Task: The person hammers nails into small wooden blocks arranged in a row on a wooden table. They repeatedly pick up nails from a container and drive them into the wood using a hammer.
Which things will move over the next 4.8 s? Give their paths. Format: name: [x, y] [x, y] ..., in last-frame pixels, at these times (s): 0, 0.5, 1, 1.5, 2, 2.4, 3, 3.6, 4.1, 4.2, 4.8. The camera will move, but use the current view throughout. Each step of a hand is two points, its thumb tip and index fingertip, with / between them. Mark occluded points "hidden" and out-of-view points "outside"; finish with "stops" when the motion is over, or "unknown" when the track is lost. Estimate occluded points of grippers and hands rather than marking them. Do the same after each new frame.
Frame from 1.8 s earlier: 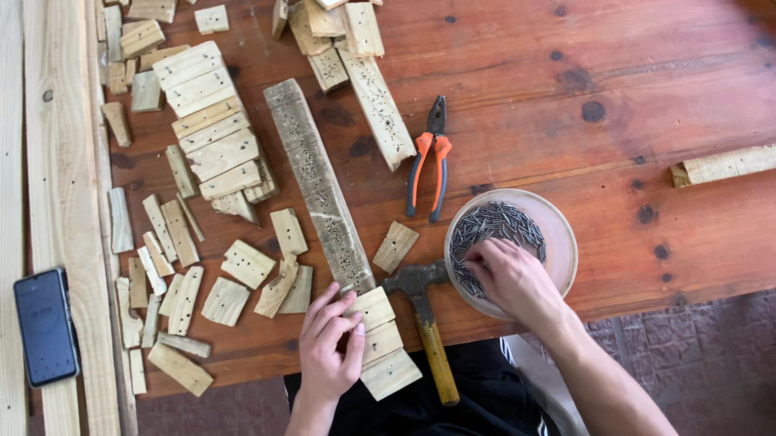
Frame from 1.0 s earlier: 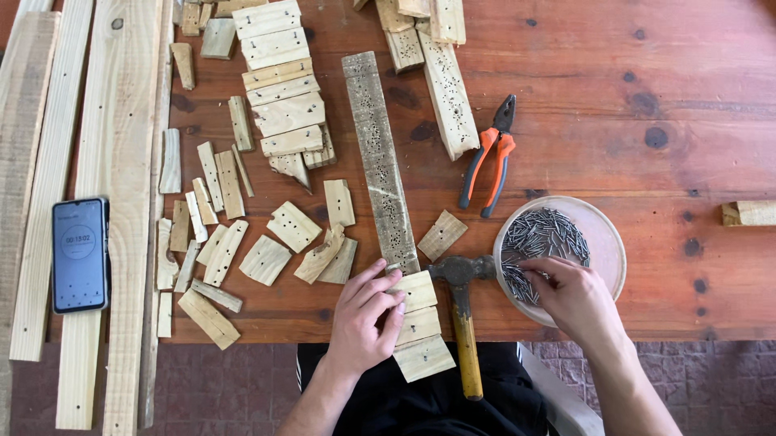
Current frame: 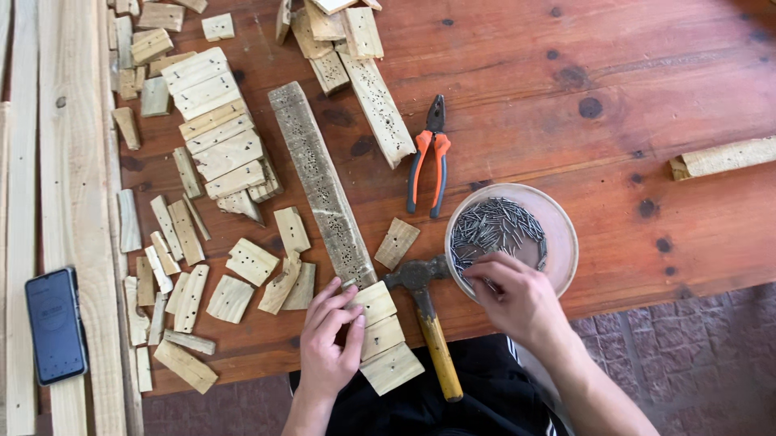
hammer with yellow handle: [428, 317] [428, 317] [428, 317] [428, 317] [429, 315] [438, 317] [440, 316] [433, 337] [440, 351] [424, 338] [422, 343]
small steel nail: [474, 276] [359, 311] [350, 312] [370, 311] stops
left hand: [361, 317]/[364, 314] [358, 317]/[356, 300] [360, 319]/[356, 309] [370, 316]/[366, 311] [375, 313]/[367, 314] [373, 312]/[367, 317] [373, 313]/[366, 318] [369, 313]/[370, 314] stops
right hand: [471, 279]/[465, 278] [374, 313]/[365, 312] [356, 315]/[362, 320] [390, 328]/[382, 298] [412, 327]/[436, 266] [419, 315]/[436, 275] [428, 306]/[440, 282] [416, 347]/[409, 305] [421, 359]/[418, 331] [412, 351]/[406, 310] [414, 356]/[414, 313]

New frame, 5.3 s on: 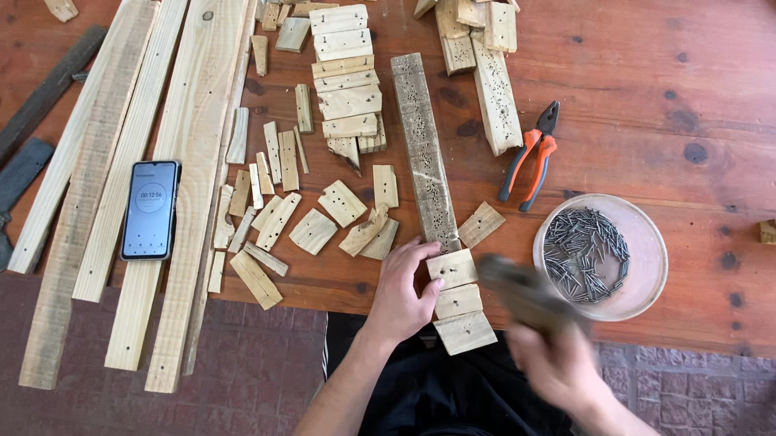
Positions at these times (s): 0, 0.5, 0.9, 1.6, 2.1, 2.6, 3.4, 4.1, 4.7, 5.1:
hammer with yellow handle: [540, 317] [558, 322] [549, 327] [545, 316] [517, 296] [537, 294] [509, 322] [531, 302] [525, 279] [527, 280]
long hole-riddled wooden beam with a row of small blocks: [432, 197] [438, 194] [440, 195] [447, 191] [451, 188] [441, 181] [434, 160] [441, 166] [442, 202] [442, 202]
small brown wooden block: [480, 224] [480, 224] [480, 224] [480, 224] [480, 224] [480, 224] [480, 224] [480, 224] [480, 224] [509, 218]
left hand: [439, 279]/[439, 247] [454, 276]/[462, 260] [449, 274]/[452, 256] [459, 267]/[460, 263] [489, 267]/[481, 265] [466, 336]/[463, 306] [467, 304]/[459, 271] [472, 317]/[470, 271] [489, 290]/[486, 271] [490, 231]/[498, 215]
right hand: [525, 330]/[524, 307] [546, 329]/[542, 332] [541, 334]/[532, 331] [530, 321]/[539, 274] [510, 312]/[516, 269] [525, 303]/[542, 259] [505, 340]/[510, 281] [524, 320]/[533, 273] [519, 301]/[528, 262] [518, 298]/[530, 262]

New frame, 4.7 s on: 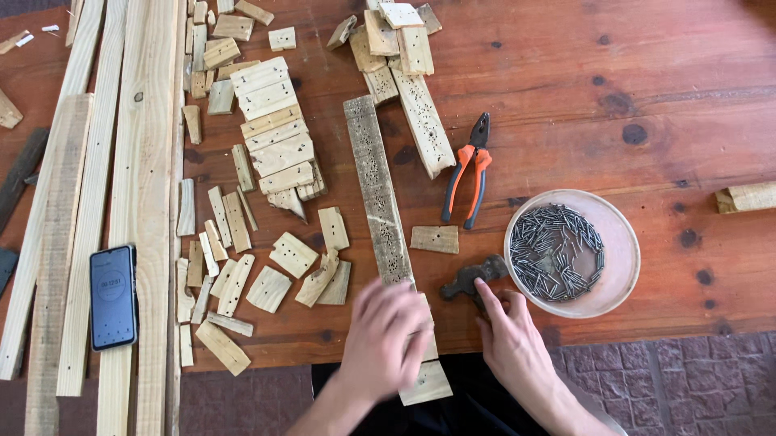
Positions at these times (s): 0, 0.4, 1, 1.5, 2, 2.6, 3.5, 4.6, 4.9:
hammer with yellow handle: [483, 298] [485, 298] [485, 304] [447, 313] stops
small brown wooden block: [434, 239] [454, 240] [401, 281] [408, 280] [408, 281] [410, 281] [411, 280] [404, 282] [392, 284]
left hand: [431, 329]/[427, 309] [437, 259]/[440, 242] [383, 297]/[396, 285] [396, 299]/[400, 284] [395, 296]/[399, 286] [397, 297]/[403, 292] [396, 298]/[403, 292] [396, 298]/[394, 279] [394, 300]/[394, 285]
right hand: [482, 321]/[482, 281] [480, 319]/[484, 281] [471, 318]/[486, 279] [502, 309]/[507, 281] [510, 313]/[517, 284] [504, 275]/[498, 268] [504, 282]/[495, 274] [432, 282]/[427, 282] [400, 284]/[396, 282]

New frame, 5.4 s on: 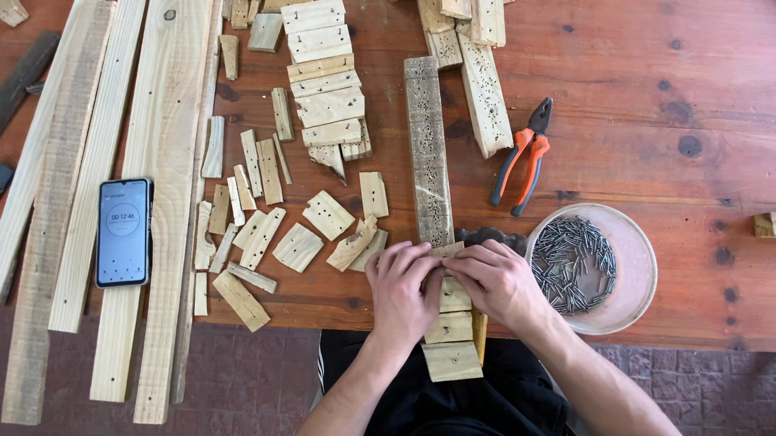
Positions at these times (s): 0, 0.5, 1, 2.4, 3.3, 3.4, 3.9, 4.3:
hammer with yellow handle: [479, 317] [482, 282] stops
small brown wooden block: [444, 254] [450, 259] [459, 259] [466, 254] [474, 246] stops
left hand: [442, 270]/[442, 266] [443, 263]/[442, 265] [451, 264]/[448, 266] [524, 295]/[525, 289] [471, 267]/[470, 249] stops
right hand: [450, 269]/[448, 268] [476, 291]/[500, 246] [490, 294]/[503, 259] [530, 303]/[532, 296] [583, 242]/[584, 227] [580, 241]/[581, 234] [562, 252]/[558, 232] [555, 256]/[562, 257]

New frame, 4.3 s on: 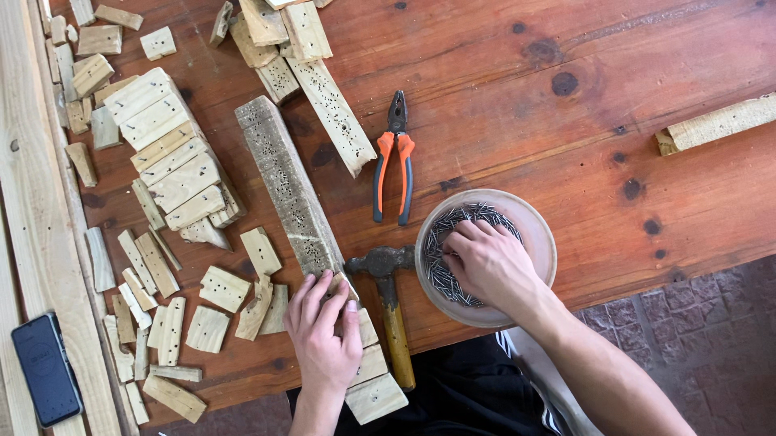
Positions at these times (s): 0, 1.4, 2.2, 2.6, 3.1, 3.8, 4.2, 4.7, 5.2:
small brown wooden block: [339, 289] [302, 316] [318, 310] [316, 314] [335, 301] [337, 300] [325, 307] [312, 316] [309, 314]
small steel nail: hidden hidden hidden hidden hidden [445, 251] [407, 285] [311, 315] [305, 314]
left hand: [350, 305]/[349, 287] [313, 355]/[315, 347] [309, 312]/[311, 309] [315, 315]/[320, 310] [341, 320]/[330, 294] [337, 319]/[333, 302] [314, 330]/[303, 307] stops
right hand: [447, 255]/[455, 252] [324, 355]/[319, 345] [345, 309]/[330, 294] [339, 314]/[327, 301] [453, 269]/[452, 262] [448, 256]/[444, 249] [415, 283]/[406, 276] [322, 313]/[318, 311] [317, 318]/[311, 318]

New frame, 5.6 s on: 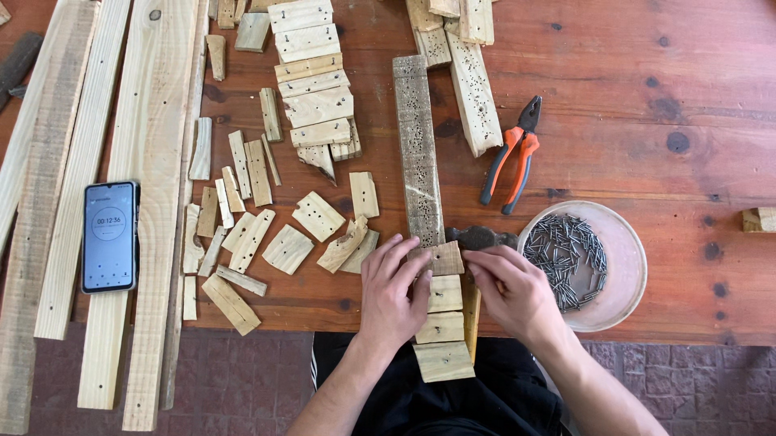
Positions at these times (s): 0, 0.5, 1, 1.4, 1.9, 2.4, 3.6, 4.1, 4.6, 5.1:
hammer with yellow handle: [472, 303] [473, 275] [497, 269] [489, 301] [474, 299] [471, 304] [506, 292] [548, 340] [518, 333] [511, 334]
left hand: [428, 273]/[430, 255] [438, 265]/[435, 264] [434, 267]/[433, 264] [429, 264]/[432, 268] [429, 266]/[432, 266] [425, 266]/[430, 263] [406, 263]/[422, 246] [432, 326]/[423, 265] [429, 313]/[420, 261] [424, 302]/[438, 275]
right hand: [471, 268]/[462, 258] [462, 287]/[493, 243] [495, 273]/[504, 241] [478, 308]/[477, 310] [467, 311]/[463, 287] [465, 318]/[460, 309] [501, 305]/[501, 321] [547, 343]/[519, 319] [518, 336]/[506, 346] [511, 336]/[501, 345]

